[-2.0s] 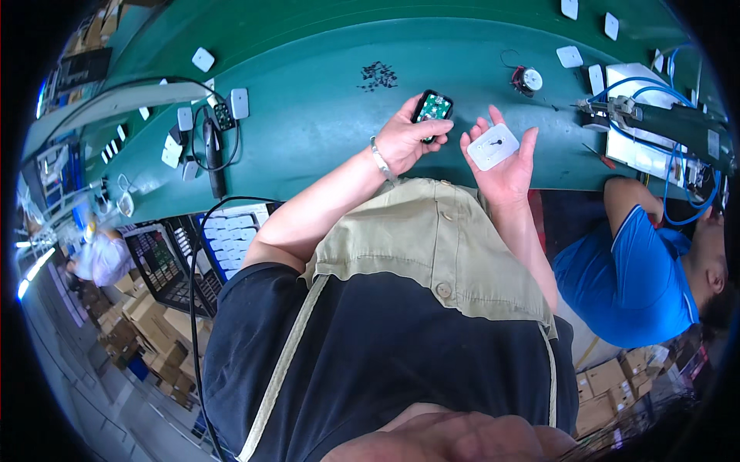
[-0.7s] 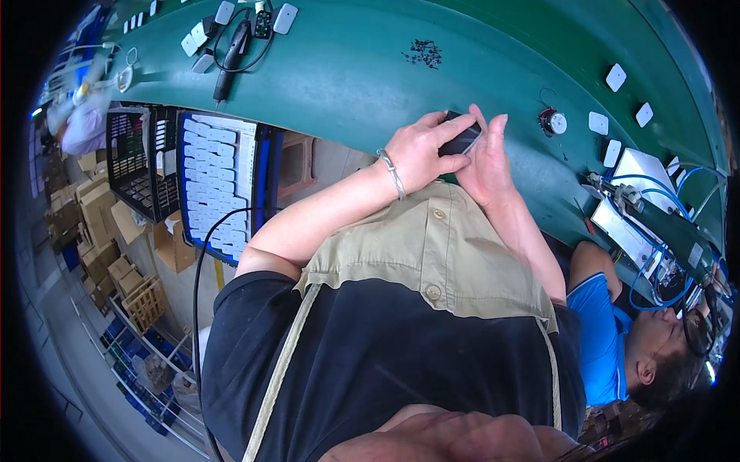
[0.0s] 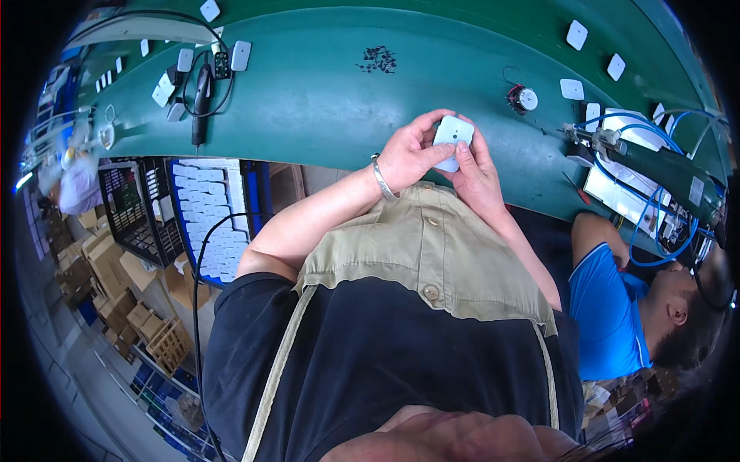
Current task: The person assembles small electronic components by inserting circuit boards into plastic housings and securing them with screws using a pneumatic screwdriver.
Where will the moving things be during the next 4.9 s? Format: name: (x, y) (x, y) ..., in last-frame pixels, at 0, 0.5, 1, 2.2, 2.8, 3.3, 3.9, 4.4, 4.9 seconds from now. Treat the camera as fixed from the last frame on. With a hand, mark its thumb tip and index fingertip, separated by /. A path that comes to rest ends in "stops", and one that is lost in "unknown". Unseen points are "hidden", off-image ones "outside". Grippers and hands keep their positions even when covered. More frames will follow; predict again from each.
white plastic housing cover: (452, 143) (432, 144) (406, 100) (390, 118) (402, 122) (399, 108) (435, 133) (456, 146) (465, 142)
pink plastic stool: hidden hidden (392, 287) (413, 230) hidden hidden hidden hidden hidden
green pneumatic screwdriver: (661, 171) (661, 171) (661, 171) (661, 171) (661, 171) (661, 171) (647, 154) (558, 165) (553, 157)
left hand: (459, 147)/(459, 115) (441, 141)/(446, 124) (412, 104)/(417, 94) (400, 117)/(409, 106) (409, 121)/(421, 108) (403, 105)/(414, 87) (441, 131)/(445, 114) (463, 143)/(465, 132) (473, 140)/(473, 131)
right hand: (470, 143)/(463, 119) (477, 178)/(477, 157) (379, 261)/(386, 264) (436, 200)/(441, 204) (432, 203)/(434, 204) (485, 213)/(485, 211) (681, 168)/(682, 139) (641, 202)/(631, 145) (636, 194)/(633, 130)

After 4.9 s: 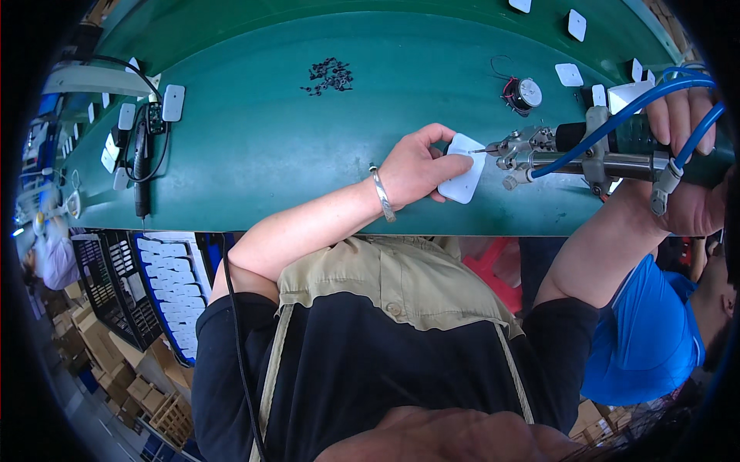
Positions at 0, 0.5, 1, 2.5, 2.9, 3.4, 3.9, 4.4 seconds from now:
black housing with circuit board: hidden hidden (415, 155) (419, 146) (436, 154) (424, 145) (436, 152) hidden
white plastic housing cover: (462, 167) (467, 169) (430, 155) (432, 144) (451, 150) (438, 144) (450, 152) (425, 152)
green pneumatic screwdriver: (647, 146) (645, 146) (642, 154) (628, 160) (623, 171) (652, 169) (681, 209) (701, 192)
left hand: (473, 162)/(469, 150) (480, 164)/(474, 151) (445, 147)/(441, 133) (427, 134)/(428, 120) (450, 141)/(455, 131) (439, 140)/(440, 126) (447, 147)/(449, 134) (424, 152)/(432, 139)

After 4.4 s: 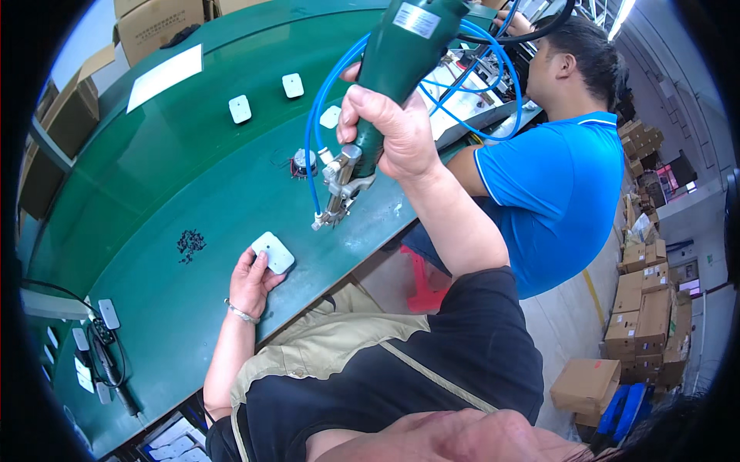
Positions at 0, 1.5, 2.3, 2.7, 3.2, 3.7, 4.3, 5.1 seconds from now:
white plastic housing cover: (273, 253) (260, 259) (264, 255) (263, 257) (261, 260) (258, 263) (254, 266) (230, 265)
green pneumatic screwdriver: (382, 98) (357, 125) (352, 124) (351, 122) (357, 126) (349, 136) (352, 145) (347, 155)
right hand: (363, 92)/(357, 80) (368, 71)/(344, 65) (342, 78)/(337, 66) (343, 79)/(339, 61) (370, 68)/(344, 66) (368, 70)/(340, 61) (393, 62)/(349, 57) (395, 67)/(350, 62)

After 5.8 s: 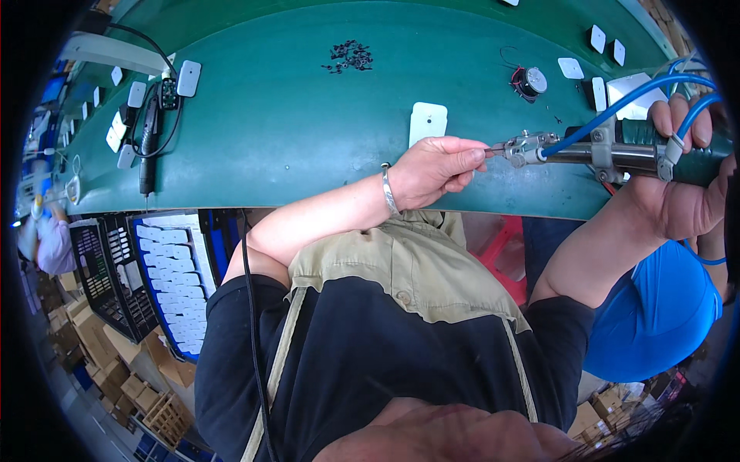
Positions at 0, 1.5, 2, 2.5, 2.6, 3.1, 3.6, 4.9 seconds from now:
white plastic housing cover: (428, 125) (428, 125) (428, 125) (428, 125) (428, 125) (430, 127) (457, 138) (422, 102)
green pneumatic screwdriver: (650, 149) hidden (645, 152) (642, 150) (642, 151) (637, 141) (635, 143) (662, 170)
left hand: (482, 154)/(493, 157) (469, 162)/(471, 133) (477, 162)/(483, 149) (476, 163)/(482, 152) (478, 163)/(482, 151) (437, 137)/(433, 93) (460, 133)/(466, 117) (424, 84)/(423, 72)

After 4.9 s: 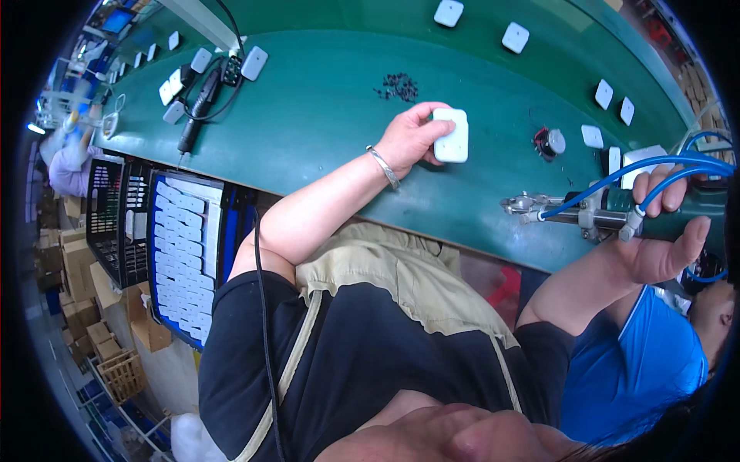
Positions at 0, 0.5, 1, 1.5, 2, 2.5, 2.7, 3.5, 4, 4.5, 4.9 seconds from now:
white plastic housing cover: (451, 135) (371, 5) (352, 9) stops
green pneumatic screwdriver: (647, 217) (676, 210) (651, 168) (635, 152) (634, 171) (654, 204) (648, 202) (631, 196) (613, 188) (635, 197) (636, 203)
black housing with white cover: (449, 13) (449, 13) (453, 17) (459, 133) (458, 173) (451, 182) (452, 187) (486, 206) (489, 197) (461, 178) (475, 179)
left hand: (457, 123)/(458, 114) (388, 1)/outside (463, 18)/(461, 7) (465, 127)/(472, 118) (459, 171)/(467, 153) (452, 178)/(461, 161) (455, 183)/(463, 166) (487, 201)/(499, 185) (496, 195)/(502, 179) (467, 171)/(472, 157) (475, 172)/(481, 160)
right hand: (708, 238)/(704, 172) (709, 228)/(707, 170) (704, 204)/(693, 146) unknown

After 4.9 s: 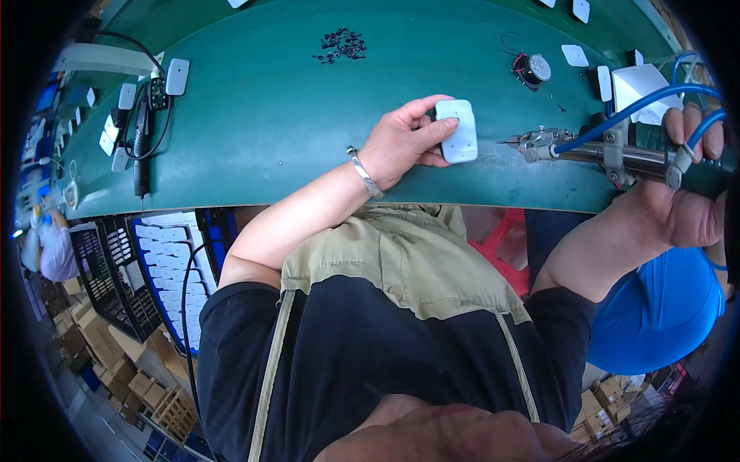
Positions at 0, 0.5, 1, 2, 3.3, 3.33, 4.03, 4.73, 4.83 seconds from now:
green pneumatic screwdriver: (659, 154) (712, 178) (712, 178) (674, 158) (638, 148) (643, 145) (649, 154) (659, 168) (670, 199)
black housing with white cover: (457, 131) (413, 136) (416, 133) (416, 142) (467, 134) (461, 128) (469, 138) (450, 107) (428, 97)
left hand: (455, 122)/(458, 106) (415, 124)/(425, 112) (421, 127)/(426, 108) (425, 130)/(428, 114) (460, 125)/(468, 110) (453, 123)/(460, 107) (468, 131)/(474, 118) (449, 103)/(452, 88) (430, 89)/(433, 74)

